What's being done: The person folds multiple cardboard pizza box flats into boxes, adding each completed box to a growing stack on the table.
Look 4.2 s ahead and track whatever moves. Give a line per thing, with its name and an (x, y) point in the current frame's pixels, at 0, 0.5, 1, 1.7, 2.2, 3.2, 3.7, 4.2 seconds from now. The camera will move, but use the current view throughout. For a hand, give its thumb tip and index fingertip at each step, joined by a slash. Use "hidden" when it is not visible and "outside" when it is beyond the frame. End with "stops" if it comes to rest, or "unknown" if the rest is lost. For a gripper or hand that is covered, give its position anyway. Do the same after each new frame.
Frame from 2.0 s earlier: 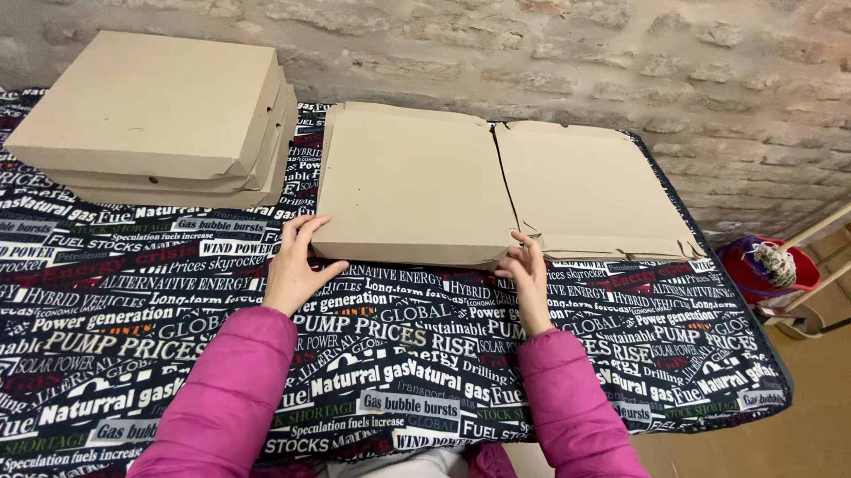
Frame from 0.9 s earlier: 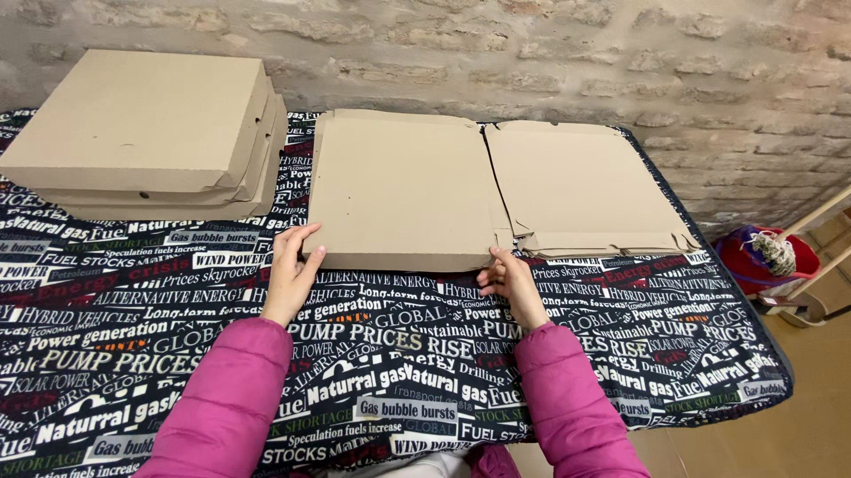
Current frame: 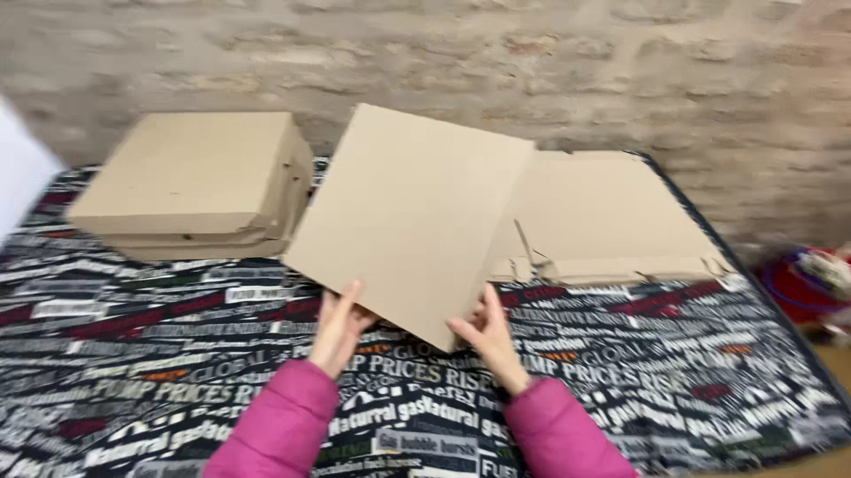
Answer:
closed cardboard pizza box: (411, 223) (173, 127) (184, 153) (168, 159) stops
cardboard pizza box base: (512, 239) (512, 239) (512, 239) (512, 239) (512, 239) (412, 215) (419, 203) (405, 121)
left hand: (356, 279)/(339, 272) (131, 203)/(79, 232) (150, 195)/(85, 209) (297, 270)/(264, 245) (360, 299)/(340, 277) (372, 292)/(336, 270) (350, 264)/(361, 236) (325, 235)/(330, 243)
right hand: (441, 319)/(458, 279) (467, 312)/(467, 295) (457, 324)/(458, 307) (450, 329)/(459, 295) (436, 338)/(443, 300) (424, 315)/(444, 275) (426, 315)/(443, 277) (430, 306)/(453, 259)

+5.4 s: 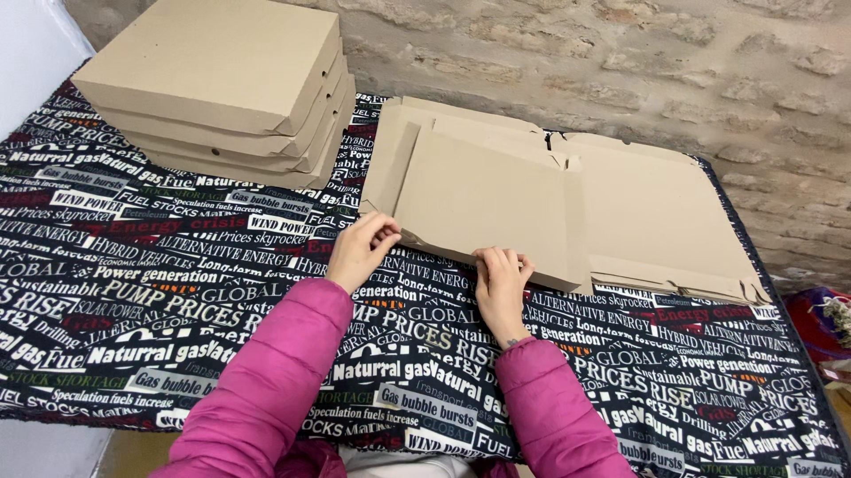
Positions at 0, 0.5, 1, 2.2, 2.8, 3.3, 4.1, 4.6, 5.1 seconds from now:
cardboard pizza box base: (492, 199) (487, 198) (490, 208) (465, 197) (453, 200) (475, 191) (485, 193) (444, 169) (439, 140)
left hand: (398, 237)/(398, 231) (396, 238)/(397, 225) (424, 271)/(419, 218) (380, 244)/(376, 242) (374, 237)/(331, 171) (418, 263)/(413, 260) (416, 258)/(413, 254) (372, 227)/(363, 217) (357, 185)/(353, 164)
right hand: (480, 263)/(474, 260) (517, 280)/(540, 265) (430, 280)/(428, 268) (560, 254)/(549, 237) (503, 284)/(496, 278) (464, 258)/(471, 256) (449, 260)/(455, 261) (598, 269)/(611, 256) (603, 289)/(611, 278)

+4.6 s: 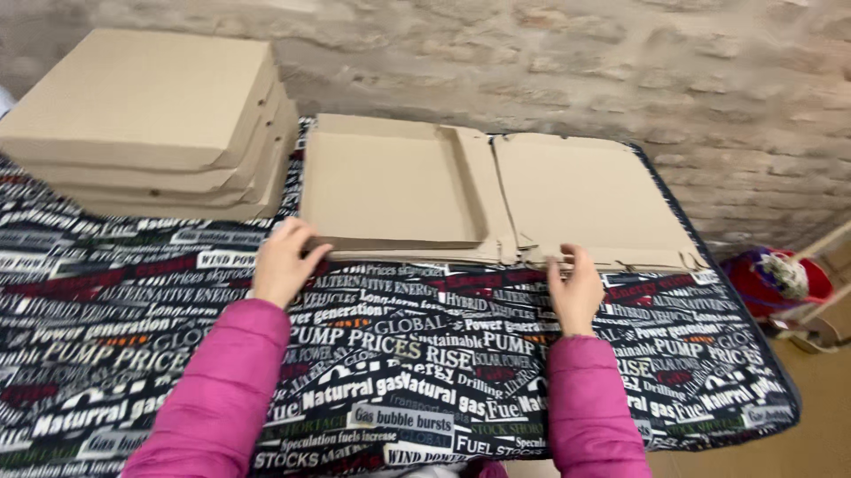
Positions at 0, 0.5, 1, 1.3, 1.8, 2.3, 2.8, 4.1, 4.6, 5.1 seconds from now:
cardboard pizza box base: (392, 183) (413, 155) (328, 124) stops
cardboard pizza box lid: (592, 199) (592, 199) (598, 201) (601, 196) (596, 195) (555, 97) (420, 217) (430, 206) (420, 222) (429, 201)
left hand: (328, 249)/(318, 240) (309, 208)/(302, 188) (352, 267)/(339, 229) (357, 265)/(347, 230) (362, 269)/(349, 229) (361, 262)/(344, 225) (298, 257)/(309, 217) (331, 265)/(328, 265) (323, 263)/(304, 213) (364, 287)/(360, 280)
right hand: (551, 260)/(561, 246) (559, 277)/(566, 266) (556, 279)/(563, 266) (558, 271)/(572, 248) (598, 227)/(601, 230) (538, 244)/(528, 237) (466, 310)/(443, 302) (482, 266)/(480, 267) (489, 281)/(479, 275) (445, 268)/(455, 267)

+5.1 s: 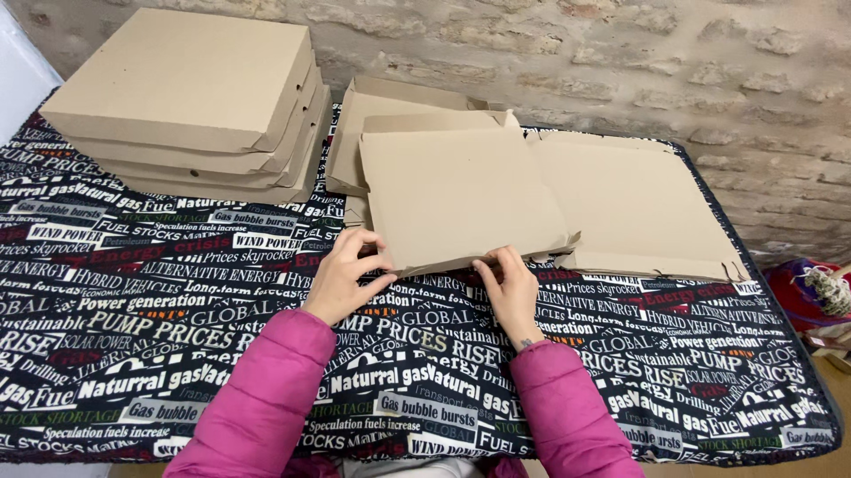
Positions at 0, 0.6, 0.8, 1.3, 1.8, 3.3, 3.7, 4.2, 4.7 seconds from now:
cardboard pizza box lid: (463, 194) (470, 193) (469, 193) (448, 189) (435, 184) (452, 186) (454, 185) (458, 186) (434, 180)
left hand: (393, 277)/(390, 270) (390, 268)/(393, 268) (390, 262)/(385, 264) (362, 247)/(354, 246) (377, 261)/(367, 215) (394, 261)/(392, 262) (386, 254)/(379, 254) (389, 256)/(381, 257) (343, 233)/(337, 234)
right hand: (474, 263)/(485, 262) (480, 260)/(491, 264) (470, 266)/(481, 266) (540, 247)/(540, 243) (499, 278)/(485, 269) (478, 253)/(473, 250) (467, 255)/(464, 256) (467, 256)/(465, 257) (551, 243)/(539, 220)

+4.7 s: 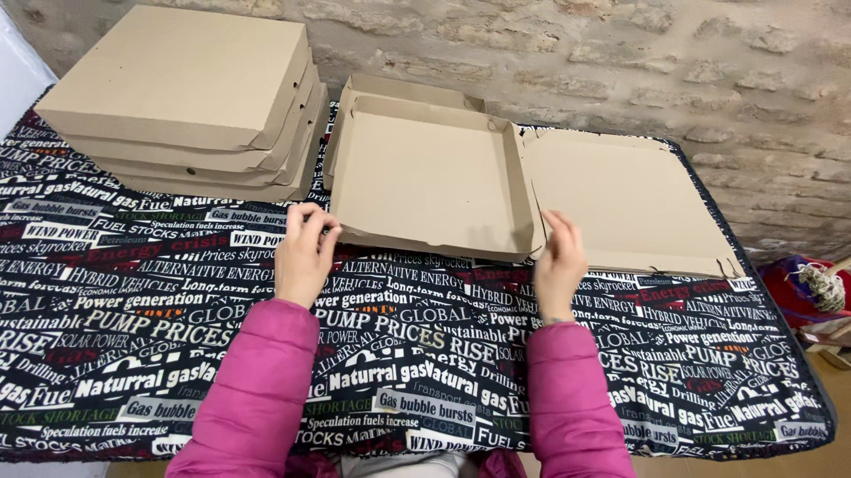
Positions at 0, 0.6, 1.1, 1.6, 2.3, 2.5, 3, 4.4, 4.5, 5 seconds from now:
cardboard pizza box base: (406, 93) (406, 93) (406, 93) (406, 93) (406, 93) (406, 93) (427, 146) (323, 260) (326, 261) (346, 280)
cardboard pizza box lid: (432, 177) (432, 186) (461, 185) (464, 180) (476, 191) (489, 194) (659, 199) (426, 183) (427, 186) (434, 188)
left hand: (341, 230)/(335, 231) (385, 263)/(394, 223) (403, 263)/(396, 265) (410, 274)/(405, 250) (417, 277)/(407, 272) (422, 279)/(412, 249) (347, 200)/(339, 189) (357, 253)/(329, 219) (355, 255)/(326, 224) (351, 256)/(350, 222)
right hand: (549, 239)/(536, 217) (456, 271)/(453, 265) (456, 259)/(453, 257) (463, 254)/(465, 247) (521, 237)/(505, 232) (515, 240)/(517, 237) (639, 247)/(646, 259) (425, 253)/(410, 208) (428, 256)/(412, 210) (485, 271)/(464, 246)

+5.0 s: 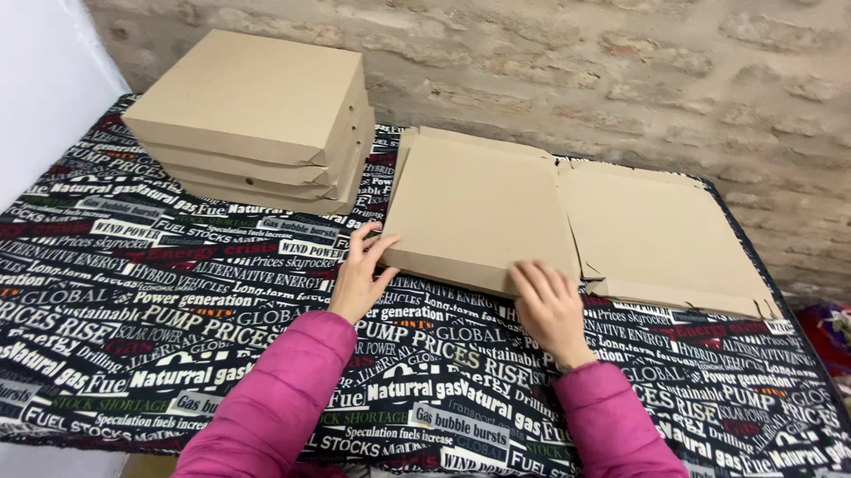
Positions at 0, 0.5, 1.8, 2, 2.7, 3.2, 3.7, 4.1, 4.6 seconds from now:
cardboard pizza box base: (452, 284) (485, 284) hidden hidden hidden hidden hidden hidden hidden
cardboard pizza box lid: (479, 210) (485, 208) (488, 212) (482, 215) (490, 193) (234, 52) (258, 75) (268, 69) (268, 69)
left hand: (395, 269)/(398, 237) (401, 269)/(400, 239) (412, 261)/(400, 245) (398, 253)/(382, 227) (439, 268)/(412, 233) (202, 132)/(183, 126) (221, 110)/(163, 125) (293, 153)/(237, 104) (415, 266)/(388, 228)
right hand: (522, 293)/(504, 267) (559, 300)/(571, 263) (565, 283)/(574, 278) (557, 283)/(558, 278) (509, 312)/(524, 275) (523, 313)/(547, 268) (504, 325)/(528, 272) (489, 332)/(500, 293) (482, 305)/(504, 276)

